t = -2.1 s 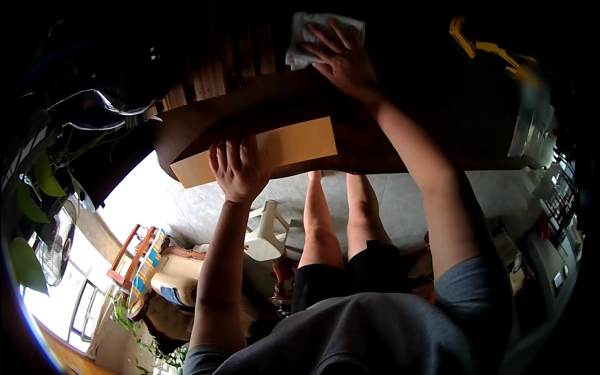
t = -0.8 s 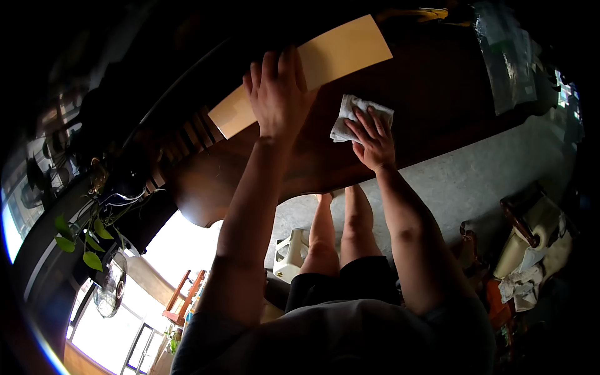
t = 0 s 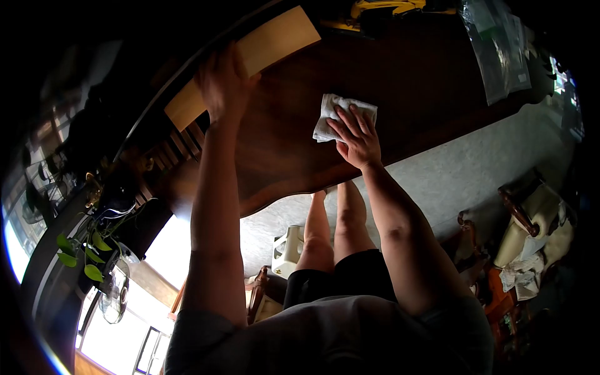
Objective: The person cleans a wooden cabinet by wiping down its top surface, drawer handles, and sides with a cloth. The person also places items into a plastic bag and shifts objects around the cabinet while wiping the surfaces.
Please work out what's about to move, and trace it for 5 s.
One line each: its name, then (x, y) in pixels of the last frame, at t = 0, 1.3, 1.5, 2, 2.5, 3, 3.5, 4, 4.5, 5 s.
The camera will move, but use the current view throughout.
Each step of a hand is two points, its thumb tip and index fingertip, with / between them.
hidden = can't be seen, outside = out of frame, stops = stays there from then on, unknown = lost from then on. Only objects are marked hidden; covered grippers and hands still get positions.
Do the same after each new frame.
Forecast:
white cleaning cloth: (343, 117) (332, 123) (327, 134) (209, 192) (157, 190) (181, 221) (225, 215) (353, 158) (282, 158) (185, 190)
left hand: (253, 75)/(232, 41) (202, 235)/(202, 239) (195, 232)/(199, 227) (189, 231)/(195, 224) (190, 230)/(194, 225) (209, 232)/(209, 229) (285, 255)/(280, 252) (259, 234)/(253, 231) (194, 204)/(184, 208) (194, 209)/(186, 208)
right hand: (340, 141)/(329, 119) (336, 143)/(326, 124) (325, 135)/(324, 108) (216, 200)/(198, 189) (161, 198)/(150, 193) (189, 230)/(181, 227) (238, 220)/(223, 228) (364, 174)/(339, 165) (294, 176)/(271, 163) (189, 201)/(176, 193)

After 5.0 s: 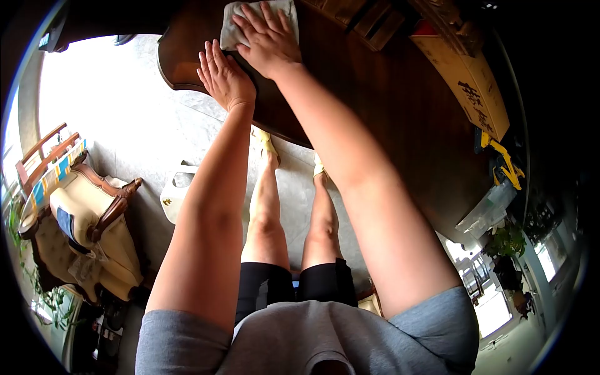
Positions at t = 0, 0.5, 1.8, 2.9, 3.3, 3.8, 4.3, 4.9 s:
white cleaning cloth: (260, 23) (400, 130) (393, 132) (264, 34) (262, 32) outside outside (197, 12)
left hand: (228, 54)/(216, 40) (231, 55)/(215, 41) (237, 54)/(212, 40) (230, 57)/(217, 40) (166, 27)/(155, 17) (178, 31)/(170, 23) (178, 29)/(172, 22) (167, 33)/(168, 24)
right hand: (241, 39)/(239, 12) (381, 136)/(400, 119) (373, 129)/(394, 117) (245, 55)/(250, 24) (244, 57)/(244, 23) (186, 5)/outside outside (181, 30)/(183, 7)

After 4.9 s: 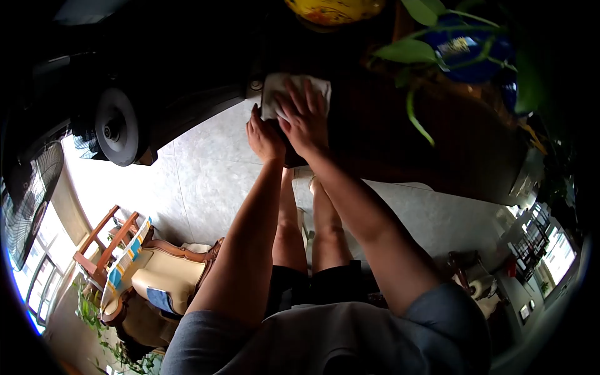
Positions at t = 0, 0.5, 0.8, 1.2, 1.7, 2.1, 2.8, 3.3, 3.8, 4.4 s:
white cleaning cloth: (296, 97) (462, 157) (388, 114) (435, 124) (461, 175) (345, 163) (479, 202) (479, 192) (494, 189) (496, 188)
left hand: (264, 119)/(256, 108) (264, 115)/(261, 106) (265, 115)/(259, 105) (265, 116)/(259, 107) (269, 116)/(262, 106) (263, 111)/(252, 103) (446, 161)/(459, 151) (462, 160)/(472, 150) (461, 157)/(472, 147) (461, 157)/(472, 145)
right hand: (284, 116)/(280, 93) (454, 151)/(467, 152) (362, 120)/(381, 104) (416, 130)/(429, 117) (451, 168)/(465, 170) (325, 171)/(343, 158) (477, 199)/(485, 200) (476, 187)/(486, 186) (490, 184)/(498, 182) (490, 183)/(498, 180)

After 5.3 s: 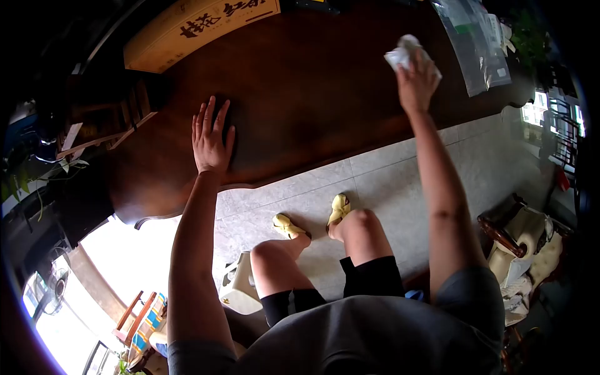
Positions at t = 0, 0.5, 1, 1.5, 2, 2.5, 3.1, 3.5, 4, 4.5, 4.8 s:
white cleaning cloth: (411, 58) (225, 112) (455, 122) (350, 157) (409, 134) (293, 154) (365, 140) (338, 133) (339, 139) (314, 140) (280, 147)
left hand: (231, 126)/(226, 101) (215, 141)/(195, 111) (242, 132)/(232, 108) (235, 131)/(231, 109) (237, 133)/(232, 110) (238, 132)/(232, 111) (236, 131)/(230, 111) stops
right hand: (397, 67)/(407, 54) (215, 140)/(206, 122) (451, 123)/(464, 114) (330, 166)/(355, 156) (410, 135)/(406, 132) (284, 163)/(291, 157) (359, 144)/(368, 140) (330, 137)/(340, 131) (341, 142)/(342, 140) (311, 142)/(323, 139) (284, 140)/(281, 139)

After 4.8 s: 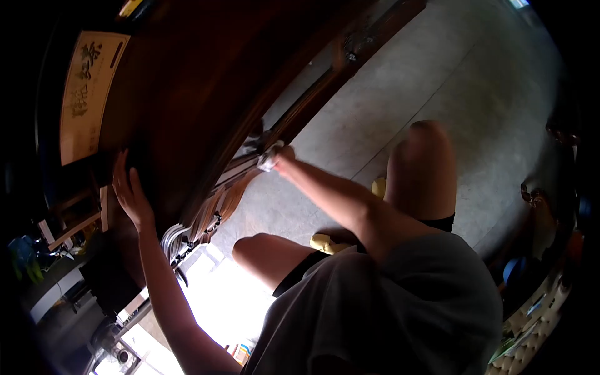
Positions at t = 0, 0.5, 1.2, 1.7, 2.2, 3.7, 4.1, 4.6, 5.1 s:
white cleaning cloth: (270, 157) (384, 38) (380, 26) (390, 19) (228, 184) (213, 259) (219, 262) (221, 275) (184, 297)
left hand: (130, 169)/(125, 151) (130, 168)/(124, 151) (131, 169)/(124, 154) (131, 170)/(123, 157) (121, 185)/(113, 176) (211, 266)/(216, 256) (213, 272)/(214, 263) (225, 281)/(210, 285) (180, 297)/(179, 292)
right hand: (270, 148)/(267, 148) (386, 26)/(384, 26) (375, 33)/(378, 20) (392, 5)/(386, 4) (227, 182)/(229, 160) (201, 256)/(212, 256) (211, 259)/(211, 253) (216, 265)/(219, 265) (129, 254)/(128, 252)

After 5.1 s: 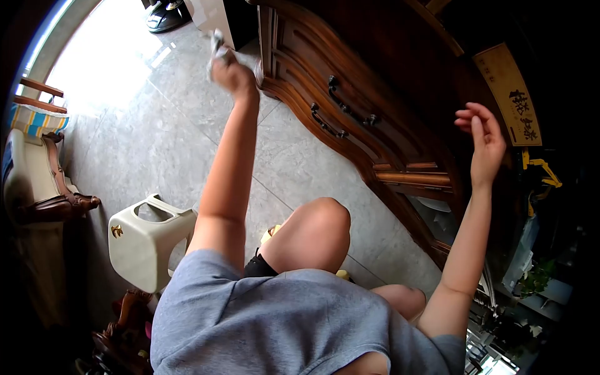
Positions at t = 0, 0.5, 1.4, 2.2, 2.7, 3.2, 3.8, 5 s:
white cleaning cloth: (218, 52) (307, 58) (294, 96) (392, 134) (383, 151) (295, 85) (297, 103) (329, 144)
left hand: (223, 46)/(227, 43) (327, 71)/(314, 50) (247, 83)/(265, 74) (408, 161)/(421, 146) (375, 160)/(387, 159) (289, 97)/(305, 89) (308, 117)/(301, 100) (337, 162)/(336, 138)
right hand: (474, 116)/(467, 103) (461, 114)/(457, 102) (461, 117)/(458, 106) (461, 119)/(458, 109) stops

